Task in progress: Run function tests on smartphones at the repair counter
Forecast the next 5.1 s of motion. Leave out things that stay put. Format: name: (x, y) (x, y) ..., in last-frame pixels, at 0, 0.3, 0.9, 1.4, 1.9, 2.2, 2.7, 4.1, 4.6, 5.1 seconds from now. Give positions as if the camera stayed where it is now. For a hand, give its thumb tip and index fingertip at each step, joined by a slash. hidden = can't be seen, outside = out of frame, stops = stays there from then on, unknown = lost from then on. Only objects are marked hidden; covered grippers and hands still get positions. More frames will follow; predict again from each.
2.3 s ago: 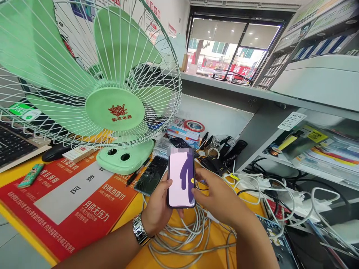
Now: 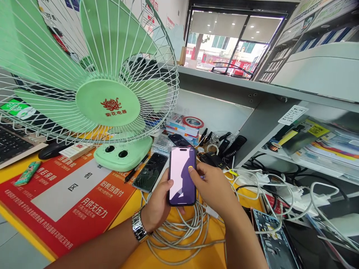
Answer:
smartphone with lit purple screen: (182, 176) (185, 179) (183, 176) (180, 174) (180, 173) (179, 172) (178, 171) (183, 177) (192, 187) (192, 188)
left hand: (176, 178)/(183, 165) (178, 181)/(185, 167) (177, 180)/(183, 164) (174, 177)/(179, 160) (173, 175)/(180, 161) (174, 177)/(180, 161) (172, 176)/(178, 161) (175, 176)/(183, 165) (182, 183)/(193, 174) (182, 184)/(193, 173)
right hand: (191, 172)/(192, 179) (191, 174)/(193, 179) (186, 174)/(190, 174) (184, 174)/(184, 166) (186, 177)/(184, 161) (176, 183)/(186, 160) (174, 189)/(185, 154) (181, 172)/(188, 165) (189, 173)/(198, 157) (187, 170)/(199, 154)

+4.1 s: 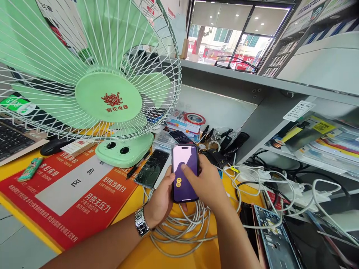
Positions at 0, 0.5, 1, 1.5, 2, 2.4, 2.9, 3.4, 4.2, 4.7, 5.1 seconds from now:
smartphone with lit purple screen: (185, 173) (194, 184) (194, 184) (192, 183) (196, 187) (194, 185) (196, 189) (196, 188) (196, 188) stops
left hand: (177, 172)/(185, 161) (184, 179)/(195, 170) (184, 181)/(195, 170) (183, 176)/(195, 169) (187, 184)/(195, 170) (184, 182)/(191, 167) (186, 184)/(198, 173) (186, 184)/(196, 172) (187, 186)/(195, 172) (185, 183)/(196, 173) (184, 181)/(195, 172)
right hand: (183, 168)/(189, 161) (191, 169)/(200, 154) (189, 167)/(201, 151) (182, 185)/(201, 146) (192, 156)/(207, 151) (187, 165)/(203, 147) (207, 158)/(203, 152) (204, 161)/(204, 149) (201, 166)/(204, 148) (202, 176)/(205, 146) (202, 173)/(204, 147)

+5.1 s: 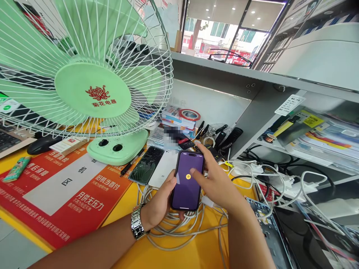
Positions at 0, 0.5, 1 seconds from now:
smartphone with lit purple screen: (187, 181) (189, 185) (195, 190)
left hand: (177, 176)/(189, 167) (177, 174)/(192, 174) (186, 215)/(195, 174)
right hand: (195, 168)/(198, 142) (244, 151)/(242, 134) unknown

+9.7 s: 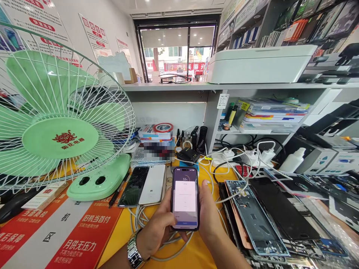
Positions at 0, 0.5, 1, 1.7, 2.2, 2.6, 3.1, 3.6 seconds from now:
left hand: (178, 223)/(183, 183) (178, 200)/(174, 183) (179, 203)/(177, 182) (180, 210)/(178, 183) (180, 199)/(178, 184) (181, 218)/(181, 185) (182, 203)/(176, 183) (181, 212)/(181, 185)

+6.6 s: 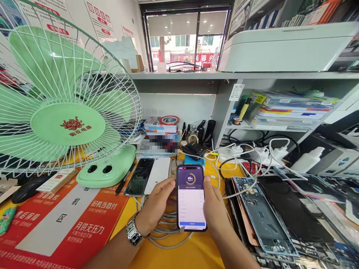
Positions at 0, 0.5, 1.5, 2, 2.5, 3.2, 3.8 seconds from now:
smartphone with lit purple screen: (193, 195) (196, 192) (188, 187) (188, 186) (188, 187) (181, 180) (180, 180)
left hand: (176, 180)/(185, 179) (189, 215)/(192, 181) (190, 204)/(185, 176) (194, 203)/(185, 177) (188, 202)/(186, 177) (173, 201)/(180, 170) (171, 206)/(180, 169)

